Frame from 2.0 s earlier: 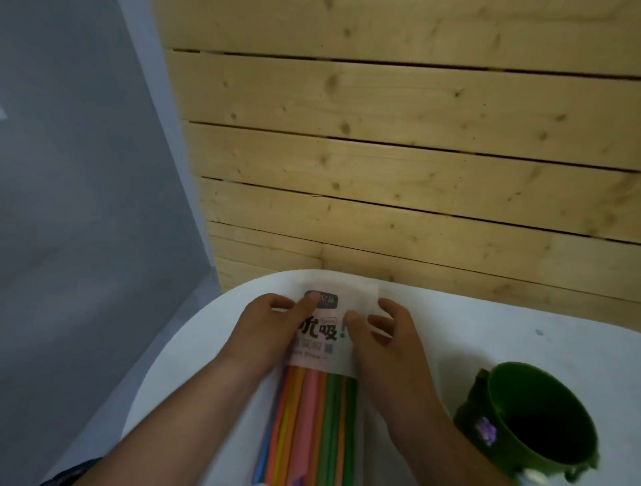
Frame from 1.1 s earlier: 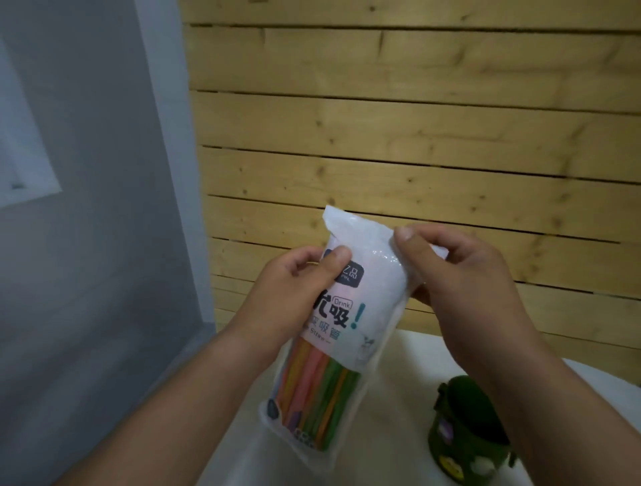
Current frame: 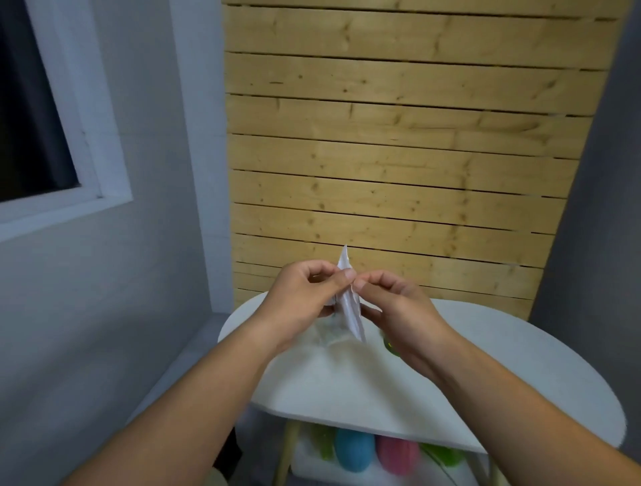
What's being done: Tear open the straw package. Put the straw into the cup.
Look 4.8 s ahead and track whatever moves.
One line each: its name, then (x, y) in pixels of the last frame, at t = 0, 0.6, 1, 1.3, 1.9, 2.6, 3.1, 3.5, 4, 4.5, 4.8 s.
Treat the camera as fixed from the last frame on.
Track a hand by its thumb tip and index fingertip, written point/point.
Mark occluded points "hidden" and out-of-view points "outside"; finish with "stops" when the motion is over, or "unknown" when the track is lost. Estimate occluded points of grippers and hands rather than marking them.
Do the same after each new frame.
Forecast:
white plastic straw package: (345, 306) (373, 305) (361, 296) (356, 298) (359, 293) (359, 286) (334, 276) (331, 245) (347, 241) (316, 238) (309, 256)
bunch of blue, green, yellow and red straws: hidden hidden hidden hidden hidden hidden hidden hidden hidden (396, 293) (390, 280)
left hand: (351, 272)/(352, 284) (366, 276)/(370, 290) (357, 276)/(358, 287) (353, 279)/(357, 289) (345, 284)/(343, 294) (348, 261)/(338, 283) (320, 260)/(348, 266) (352, 240)/(350, 240) (383, 259)/(377, 252) (358, 253)/(348, 243) (339, 257)/(337, 253)
right hand: (352, 285)/(350, 286) (369, 280)/(369, 297) (361, 283)/(363, 297) (360, 284)/(360, 298) (372, 278)/(377, 285) (385, 268)/(384, 276) (389, 264)/(388, 270) (407, 271)/(388, 272) (400, 274)/(378, 265) (386, 281)/(377, 281) (394, 279)/(389, 280)

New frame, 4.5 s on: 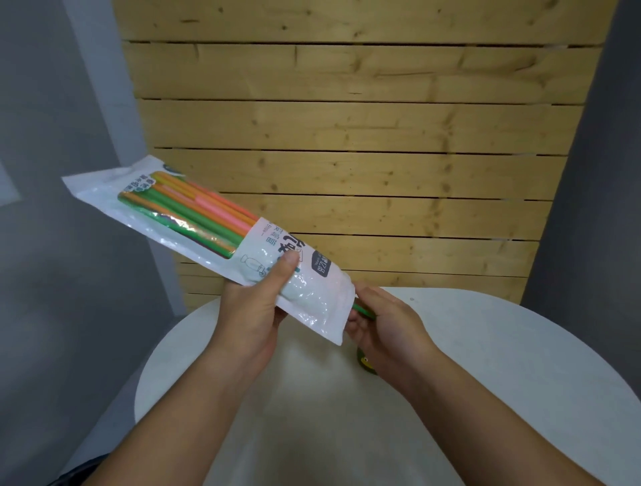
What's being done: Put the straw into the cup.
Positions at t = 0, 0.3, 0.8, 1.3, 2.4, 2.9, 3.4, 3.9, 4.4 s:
white plastic straw package: (228, 246) (224, 272) (223, 287) (223, 295) (238, 303) (231, 302) (236, 264) (229, 271) (216, 299)
bunch of blue, green, yellow and red straws: (361, 308) (351, 290) (360, 280) (374, 281) (445, 295) (432, 296) (457, 307) stops
bunch of green and orange straws: hidden hidden hidden hidden hidden hidden hidden (360, 308) (361, 287)
left hand: (300, 259)/(290, 243) (276, 265)/(277, 256) (267, 266)/(268, 260) (265, 273)/(266, 268) (285, 285)/(282, 279) (281, 285)/(279, 278) (303, 279)/(297, 256) (292, 277)/(285, 259) (268, 279)/(263, 271)
right hand: (348, 289)/(337, 289) (359, 285)/(352, 287) (363, 270)/(355, 284) (380, 263)/(367, 270) (437, 264)/(431, 274) (418, 286)/(431, 307) (375, 290)/(354, 322) (359, 298)/(353, 317) (388, 281)/(385, 293)

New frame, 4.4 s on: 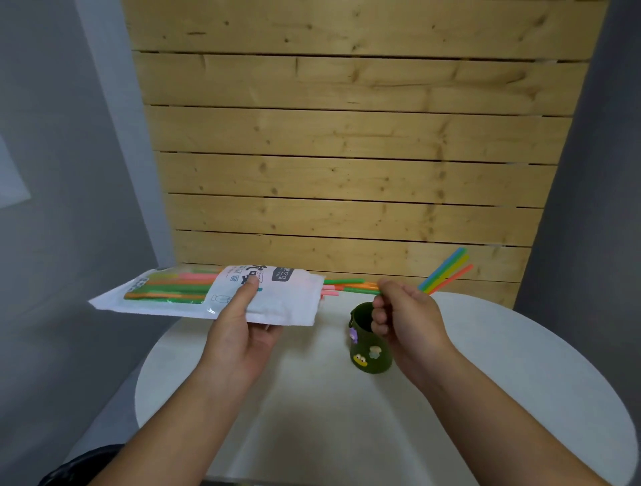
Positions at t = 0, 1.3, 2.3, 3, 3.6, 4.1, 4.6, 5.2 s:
white plastic straw package: (215, 294) (214, 302) (234, 307) (237, 309) (233, 309) (228, 287) (224, 279) (220, 294)
bunch of green and orange straws: (353, 286) (388, 277) (495, 286) (440, 289) (420, 295) (427, 295) stops
bunch of pink and red straws: (332, 292) (322, 287) (345, 300) (348, 307) (347, 307) (354, 302) (354, 304) (356, 291)
left hand: (265, 276)/(261, 269) (259, 283)/(259, 279) (280, 291)/(279, 286) (282, 293)/(279, 287) (280, 293)/(276, 288) (279, 278)/(275, 266) (281, 279)/(272, 262) (273, 279)/(266, 269)
right hand: (379, 281)/(376, 292) (424, 256)/(410, 264) (530, 254)/(517, 270) (448, 253)/(449, 267) (403, 284)/(417, 290) (393, 286)/(374, 326) (357, 292)/(357, 313) (359, 284)/(349, 305)

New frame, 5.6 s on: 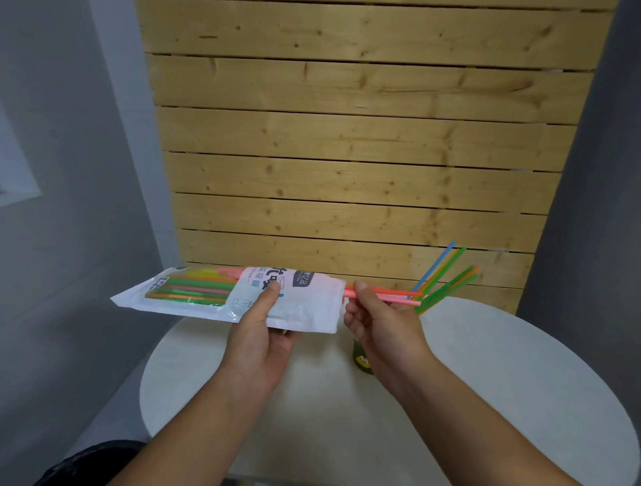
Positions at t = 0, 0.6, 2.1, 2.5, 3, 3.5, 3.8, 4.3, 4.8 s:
white plastic straw package: (235, 297) (231, 304) (238, 300) (255, 272) (238, 286) (236, 301) (245, 299) (231, 298) (244, 306)
bunch of pink and red straws: (366, 294) (408, 293) (419, 295) (434, 288) stops
bunch of orange and pink straws: hidden hidden hidden hidden (359, 314) (361, 301) (370, 310) (368, 295) (381, 295)
left hand: (285, 282)/(279, 272) (278, 289)/(275, 281) (287, 289)/(282, 279) (310, 287)/(302, 265) (292, 288)/(282, 273) (287, 289)/(280, 279) (295, 290)/(289, 280) (282, 286)/(275, 277) (291, 292)/(287, 283)
right hand: (355, 284)/(349, 289) (429, 280)/(420, 284) (408, 296)/(435, 306) (386, 301)/(345, 314) (368, 301)/(359, 321) (379, 292)/(374, 310) (360, 303)/(362, 308) (389, 286)/(386, 305) (374, 284)/(364, 294)

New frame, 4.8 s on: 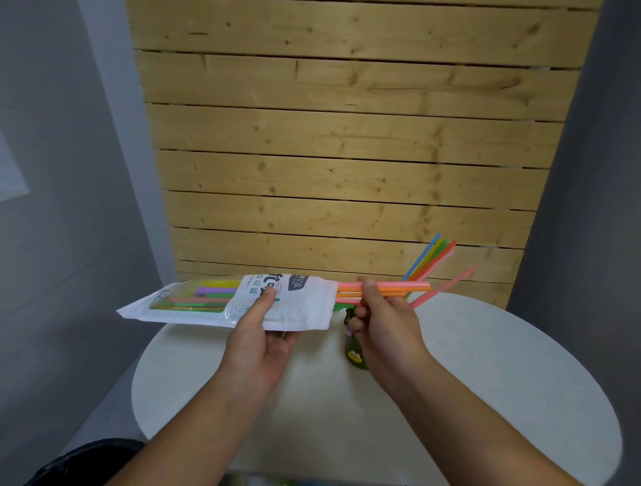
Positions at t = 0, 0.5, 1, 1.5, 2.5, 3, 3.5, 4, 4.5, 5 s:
white plastic straw package: (235, 302) (219, 307) (222, 306) (219, 307) (208, 311) (218, 305) (215, 301) (215, 296) stops
bunch of orange and pink straws: (371, 290) (424, 276) (479, 271) (485, 270) (480, 280) (416, 295) (412, 297) (424, 302) stops
bunch of green, pink and red straws: hidden (331, 294) (345, 295) (335, 295) (328, 296) (339, 298) (339, 296) (345, 296) (343, 301) (340, 301)
left hand: (281, 288)/(279, 279) (265, 290)/(263, 285) (271, 294)/(266, 287) (267, 297)/(261, 289) (260, 297)/(252, 294) (269, 295)/(262, 290) (266, 290)/(258, 282) (266, 287)/(258, 276) stops
right hand: (364, 279)/(354, 289) (445, 257)/(424, 266) (498, 252)/(476, 264) (509, 251)/(490, 261) (485, 255)/(476, 266) (400, 279)/(398, 296) (383, 309)/(387, 309) (371, 348)/(370, 364) (346, 289)/(346, 291) (351, 302)/(347, 295)

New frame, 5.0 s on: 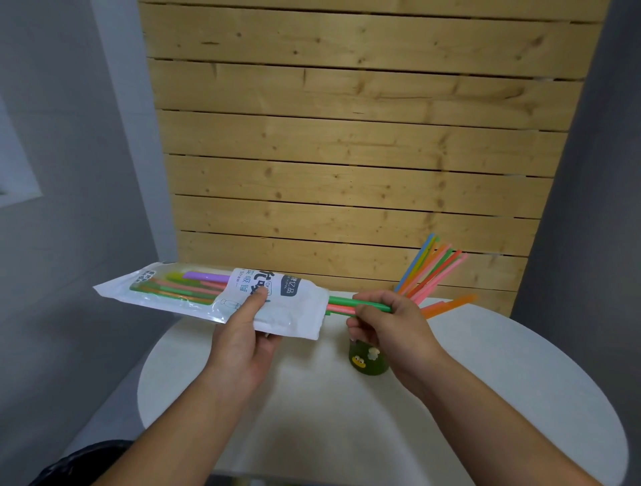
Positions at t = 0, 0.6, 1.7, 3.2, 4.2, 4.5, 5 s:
white plastic straw package: (220, 297) (221, 302) (221, 309) (228, 312) (226, 303) (229, 299) (222, 298)
bunch of green, pink and red straws: (346, 306) (351, 306) (389, 293) (410, 300) (417, 317) stops
thin green straw: hidden hidden (333, 308) (342, 324) (344, 320) (338, 322) hidden
left hand: (273, 288)/(265, 279) (271, 292)/(265, 284) (269, 298)/(265, 291) (277, 302)/(271, 295) (275, 294)/(270, 282) (278, 293)/(272, 281) (269, 291)/(263, 279)
right hand: (357, 307)/(353, 300) (367, 301)/(382, 288) (415, 276)/(398, 286) (393, 295)/(391, 304) (369, 329)/(365, 371) (342, 312)/(337, 321) (323, 321)/(318, 323)

